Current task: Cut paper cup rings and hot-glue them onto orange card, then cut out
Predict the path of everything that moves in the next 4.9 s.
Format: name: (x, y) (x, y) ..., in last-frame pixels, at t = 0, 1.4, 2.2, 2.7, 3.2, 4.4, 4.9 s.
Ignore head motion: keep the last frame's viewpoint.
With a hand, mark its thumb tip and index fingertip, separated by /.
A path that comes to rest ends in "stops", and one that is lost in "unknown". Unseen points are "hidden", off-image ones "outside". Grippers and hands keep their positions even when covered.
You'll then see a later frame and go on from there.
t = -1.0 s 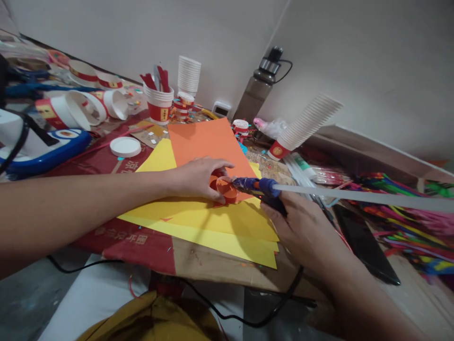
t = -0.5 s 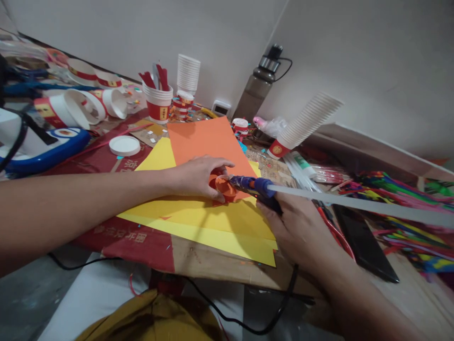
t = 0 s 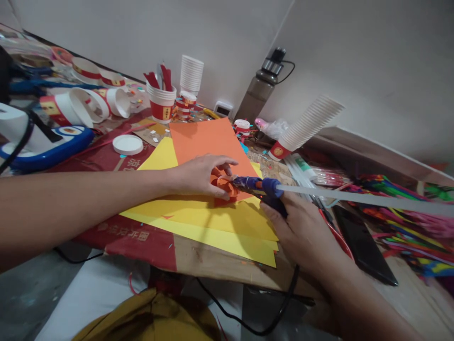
blue hot glue gun: (262, 188) (261, 186) (261, 185) (261, 186) (260, 186) (277, 177) (283, 174)
orange card sheet: (209, 152) (209, 152) (209, 152) (209, 152) (209, 152) (218, 157) (218, 156)
left hand: (228, 196)/(239, 166) (229, 195)/(237, 166) (229, 195)/(237, 167) (229, 195)/(238, 165) (228, 195)/(238, 165) (203, 145)/(199, 132) (202, 146)/(196, 135)
right hand: (264, 201)/(264, 204) (263, 199)/(260, 195) (262, 199)/(262, 198) (261, 200)/(260, 198) (262, 200)/(260, 197) (274, 192)/(270, 190) unknown

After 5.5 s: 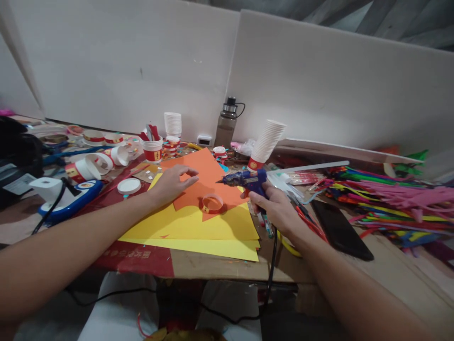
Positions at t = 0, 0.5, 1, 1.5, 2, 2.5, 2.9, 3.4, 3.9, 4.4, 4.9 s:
blue hot glue gun: (250, 179) (270, 171) (275, 168) (268, 172) (252, 181) (239, 196) (233, 199) (232, 199) (228, 200) (232, 200) (227, 202)
orange card sheet: (201, 180) (201, 180) (201, 180) (194, 176) (186, 181) (182, 180) stops
left hand: (197, 177)/(197, 175) (209, 198)/(210, 184) (210, 209)/(216, 187) (209, 209)/(215, 191) (210, 211)/(216, 185) (210, 210)/(215, 185) (212, 210)/(215, 185) stops
right hand: (248, 192)/(246, 191) (263, 180)/(261, 179) (267, 179)/(266, 176) (260, 184)/(260, 181) (248, 196)/(247, 184) (240, 207)/(239, 206) (233, 207)/(232, 204) (236, 209)/(234, 208) (230, 208)/(228, 207) (239, 208)/(237, 211) (232, 209)/(229, 208)

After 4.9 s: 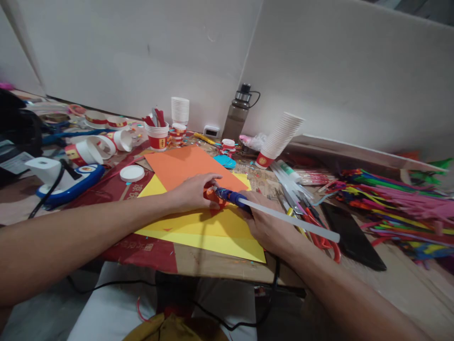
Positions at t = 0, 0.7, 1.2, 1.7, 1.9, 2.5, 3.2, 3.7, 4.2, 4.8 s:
blue hot glue gun: (235, 198) (234, 199) (239, 198) (233, 198) (236, 198) (234, 197) (237, 196) (244, 194) (244, 193) (233, 195)
right hand: (240, 206)/(236, 205) (240, 208)/(235, 207) (246, 208)/(243, 210) (237, 207)/(234, 207) (242, 206)/(240, 208) (236, 206)/(234, 206) (239, 206)/(237, 204) (246, 205)/(246, 204) (244, 206)/(245, 204) (235, 206)/(235, 205)

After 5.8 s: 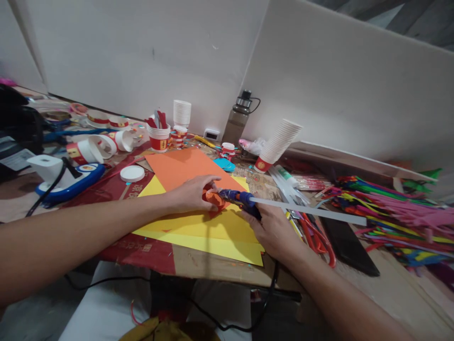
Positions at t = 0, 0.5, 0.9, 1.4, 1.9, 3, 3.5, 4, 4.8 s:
blue hot glue gun: (240, 199) (238, 200) (231, 200) (238, 201) (233, 199) (248, 194) stops
orange card sheet: (189, 172) (189, 172) (189, 172) (189, 172) (189, 172) (195, 178) stops
left hand: (216, 208)/(221, 180) (217, 209)/(221, 180) (218, 208)/(221, 180) (218, 209)/(221, 180) (217, 208)/(220, 176) (178, 170)/(160, 169) unknown

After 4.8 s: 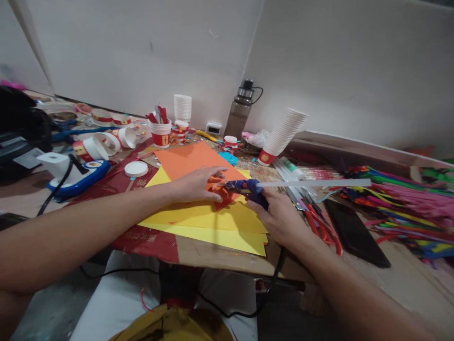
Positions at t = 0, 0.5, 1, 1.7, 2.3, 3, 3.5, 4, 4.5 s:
orange card sheet: (198, 169) (190, 169) (188, 169) (188, 169) (188, 169) (188, 169) (188, 169) (203, 175) (204, 174)
left hand: (222, 199)/(228, 171) (229, 198)/(231, 173) (231, 200)/(229, 176) (228, 200)/(228, 174) (231, 201)/(229, 173) (231, 202)/(228, 172) (199, 161)/(199, 153) (189, 166)/(177, 147) (192, 164)/(178, 147)

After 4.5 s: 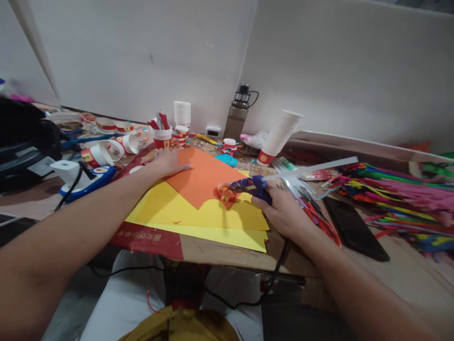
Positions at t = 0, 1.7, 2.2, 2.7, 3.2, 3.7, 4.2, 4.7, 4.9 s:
blue hot glue gun: (253, 186) (264, 182) (263, 183) (269, 181) (263, 183) stops
orange card sheet: (205, 176) hidden (197, 193) stops
paper cup ring: (226, 193) hidden (244, 193) stops
right hand: (254, 196)/(253, 193) (263, 191)/(262, 187) (265, 192)/(264, 192) (269, 191)/(268, 189) (265, 193)/(264, 187) (264, 193)/(263, 188) (268, 192)/(269, 188) stops

